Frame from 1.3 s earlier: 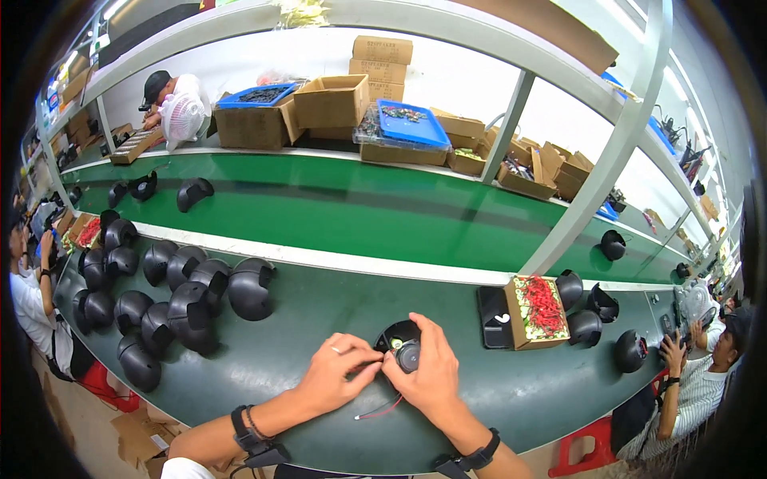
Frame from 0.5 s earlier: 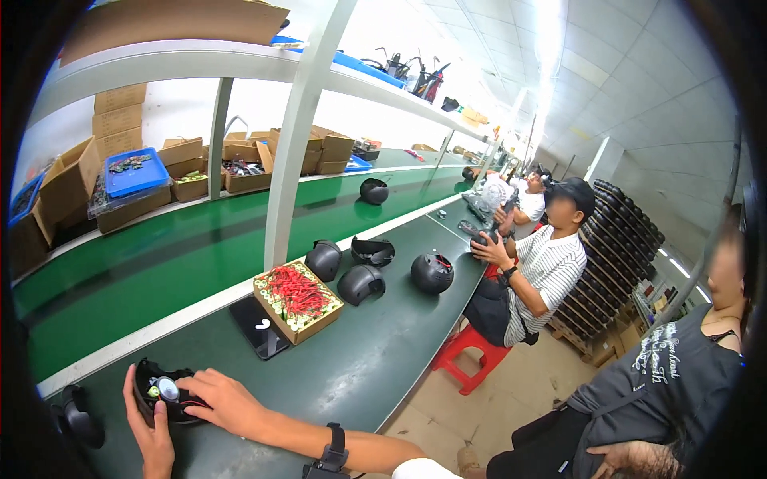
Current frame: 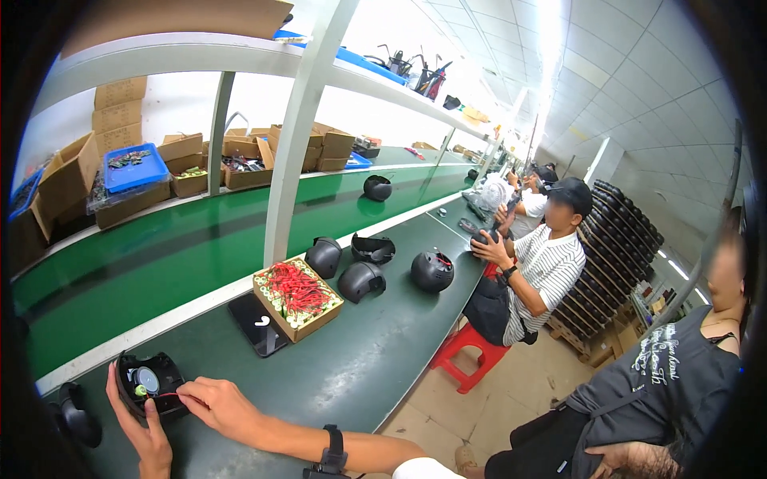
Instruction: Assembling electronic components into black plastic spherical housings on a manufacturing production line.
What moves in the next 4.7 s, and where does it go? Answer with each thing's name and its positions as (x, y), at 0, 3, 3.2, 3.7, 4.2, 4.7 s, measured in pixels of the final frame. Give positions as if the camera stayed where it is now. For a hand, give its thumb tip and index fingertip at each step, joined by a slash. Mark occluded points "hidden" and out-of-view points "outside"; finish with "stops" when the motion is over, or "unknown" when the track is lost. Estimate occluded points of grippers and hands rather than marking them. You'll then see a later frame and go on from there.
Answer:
black half housing with speaker and red wires: (151, 386) (143, 445) (141, 448) (165, 460) (185, 466) (180, 471)
black plastic cover shell: (77, 417) (77, 417) (77, 417) (77, 417) (76, 422) (134, 393)
left hand: (144, 400)/(113, 365) (143, 436)/(146, 419) (141, 437)/(144, 419) (164, 449)/(160, 429) (172, 442)/(170, 418) (167, 442)/(162, 421)
right hand: (185, 397)/(183, 390) (138, 412)/(132, 385) (138, 410)/(136, 392) (155, 406)/(152, 392) (101, 439)/(55, 387) (140, 403)/(112, 356)

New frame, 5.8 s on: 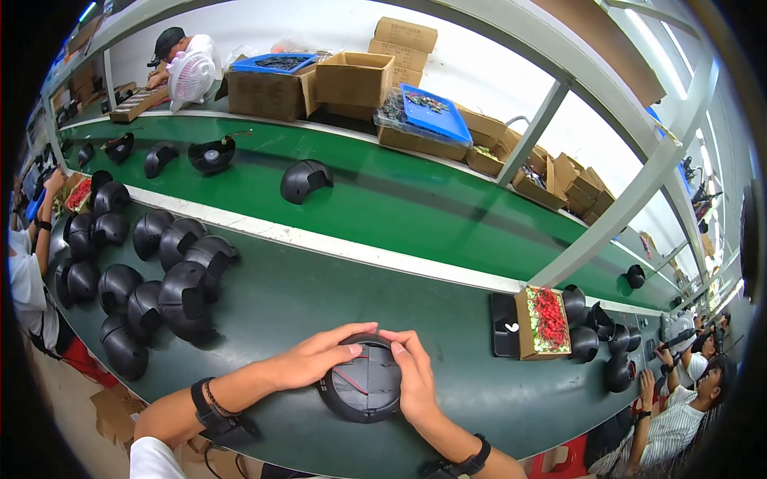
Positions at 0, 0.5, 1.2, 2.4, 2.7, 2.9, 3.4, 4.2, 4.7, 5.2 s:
black half housing with speaker and red wires: (350, 378) (357, 376) (374, 366) (366, 400) (372, 397) (370, 403) (375, 392) (538, 225) (554, 245) (554, 245)
black plastic cover shell: (383, 381) (392, 377) (405, 368) (383, 368) (387, 365) (384, 372) (385, 362) (527, 226) (552, 249) (552, 249)
black half housing with speaker and red wires: (212, 156) (212, 156) (212, 156) (212, 156) (212, 156) (212, 156) (212, 156) (212, 156) (212, 156) (356, 222)
left hand: (360, 347)/(376, 330) (359, 338)/(377, 329) (332, 316)/(356, 318) (362, 430)/(386, 345) (369, 432)/(382, 342) (371, 438)/(384, 352) (371, 433)/(381, 345) (460, 244)/(462, 197) (344, 152)/(308, 134) (321, 238)/(314, 206)
right hand: (394, 344)/(382, 338) (415, 342)/(395, 334) (342, 389)/(425, 321) (354, 410)/(393, 344) (361, 407)/(391, 342) (387, 387)/(388, 339) (390, 395)/(417, 327) (422, 351)/(437, 329) (434, 345)/(444, 328) (407, 338)/(440, 309)

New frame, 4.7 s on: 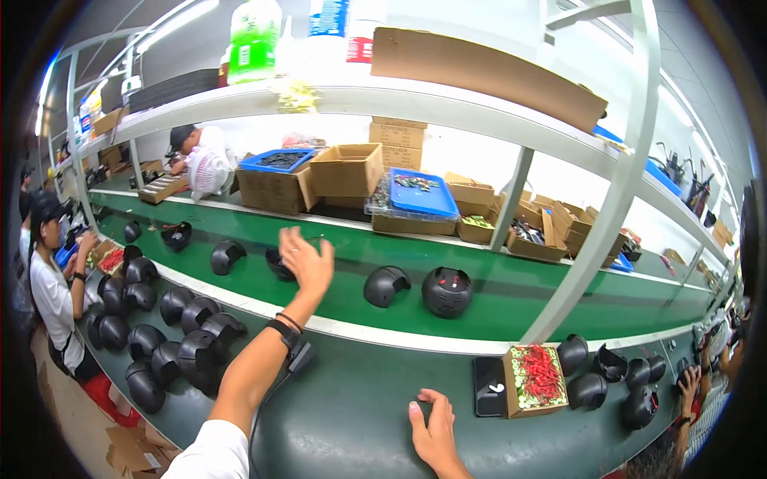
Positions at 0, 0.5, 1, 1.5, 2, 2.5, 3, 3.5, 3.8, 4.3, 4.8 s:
black half housing with speaker and red wires: (280, 262) (331, 303) (354, 408) (359, 419) (349, 421) (341, 423) (344, 415) (358, 414) (367, 414) (373, 412) (345, 382)
left hand: (326, 242)/(294, 229) (310, 318)/(304, 291) (357, 410)/(353, 362) (335, 406)/(350, 378) outside/(354, 473) (331, 414)/(334, 401) (341, 428)/(339, 421) (346, 422)/(348, 417) (323, 416)/(323, 407) (348, 413)/(367, 380) (340, 386)/(333, 346)
right hand: (409, 407)/(423, 392) (379, 401)/(416, 376) (346, 416)/(396, 370) (350, 433)/(387, 381) (340, 422)/(384, 379) (346, 435)/(369, 390) (350, 429)/(382, 383) (350, 420)/(384, 387) (342, 407)/(375, 381) (342, 420)/(383, 368) (365, 408)/(370, 397)

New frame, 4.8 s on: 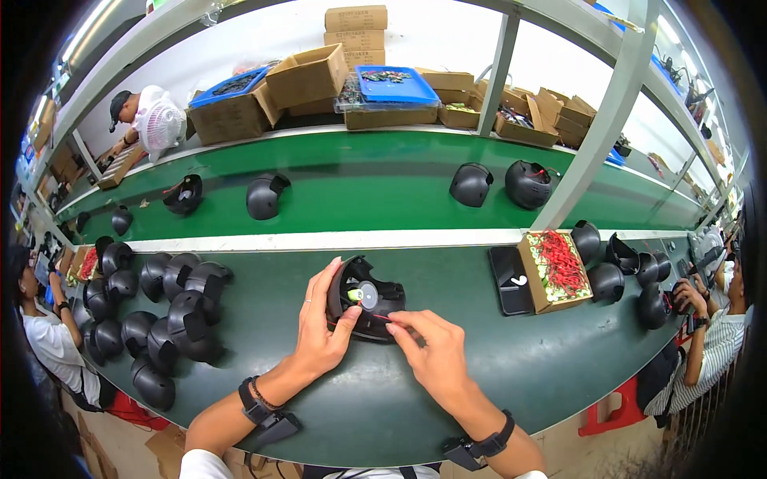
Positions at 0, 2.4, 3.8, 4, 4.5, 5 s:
black half housing with speaker and red wires: (367, 302) hidden (316, 336) (363, 250) (425, 165) (442, 169)
black plastic cover shell: (471, 183) hidden (348, 334) (386, 247) (431, 170) (444, 179)
black half housing with speaker and red wires: (183, 194) (183, 194) (183, 194) (183, 194) (261, 188) (349, 320)
left hand: (356, 307)/(338, 261) (372, 287)/(370, 281) (356, 301)/(354, 285) (316, 245)/(308, 236) (262, 204)/(245, 203) (343, 330)/(306, 275)
right hand: (390, 328)/(393, 313) (452, 207)/(448, 174) (352, 366)/(386, 288) (386, 288)/(419, 214) (413, 197)/(462, 148) (359, 336)/(402, 262)

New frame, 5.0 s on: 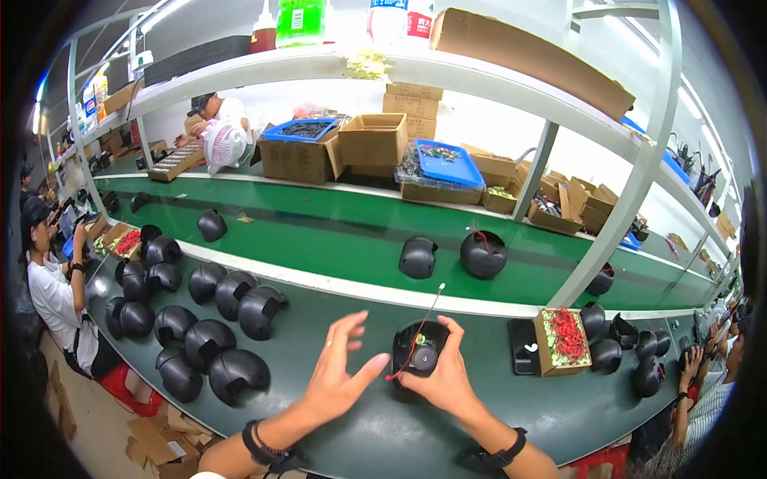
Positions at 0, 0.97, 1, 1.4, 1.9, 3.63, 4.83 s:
black half housing with speaker and red wires: (419, 351) (411, 378) (410, 378) (407, 379) (404, 379) (396, 348) (374, 360)
left hand: (392, 365)/(368, 317) (399, 447)/(400, 418) (393, 432)/(385, 402) (398, 383)/(392, 367) (387, 387)/(395, 377) (401, 356)/(385, 309) (368, 334)/(367, 321)
right hand: (398, 374)/(442, 320) (396, 393)/(438, 346) (395, 394)/(436, 347) (391, 399)/(432, 351) (396, 396)/(434, 349) (424, 371)/(425, 365) (412, 407)/(404, 394)

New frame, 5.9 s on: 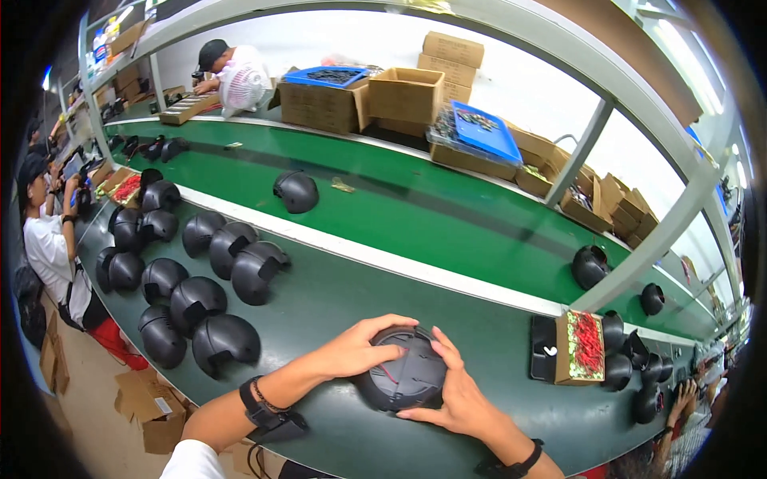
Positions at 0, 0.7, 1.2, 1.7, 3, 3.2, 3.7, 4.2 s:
black half housing with speaker and red wires: (386, 369) (387, 371) (382, 378) (385, 373) (442, 211) stops
black plastic cover shell: (424, 371) (433, 377) (425, 382) (418, 376) (449, 217) stops
black plastic cover shell: (296, 192) (296, 192) (296, 192) (296, 192) (296, 192) (296, 192) (339, 291) (321, 288)
left hand: (403, 353)/(418, 326) (400, 345)/(420, 330) (397, 347)/(417, 336) (390, 341)/(401, 326) (437, 188)/(415, 180) (412, 199)/(389, 167) (332, 308)/(354, 253) (552, 368)/(559, 360)
right hand: (401, 418)/(432, 341) (409, 423)/(436, 336) (406, 429)/(439, 344) (382, 426)/(449, 335) (422, 370)/(462, 332) (427, 366)/(464, 332) (436, 359)/(462, 331) (423, 372)/(428, 347)

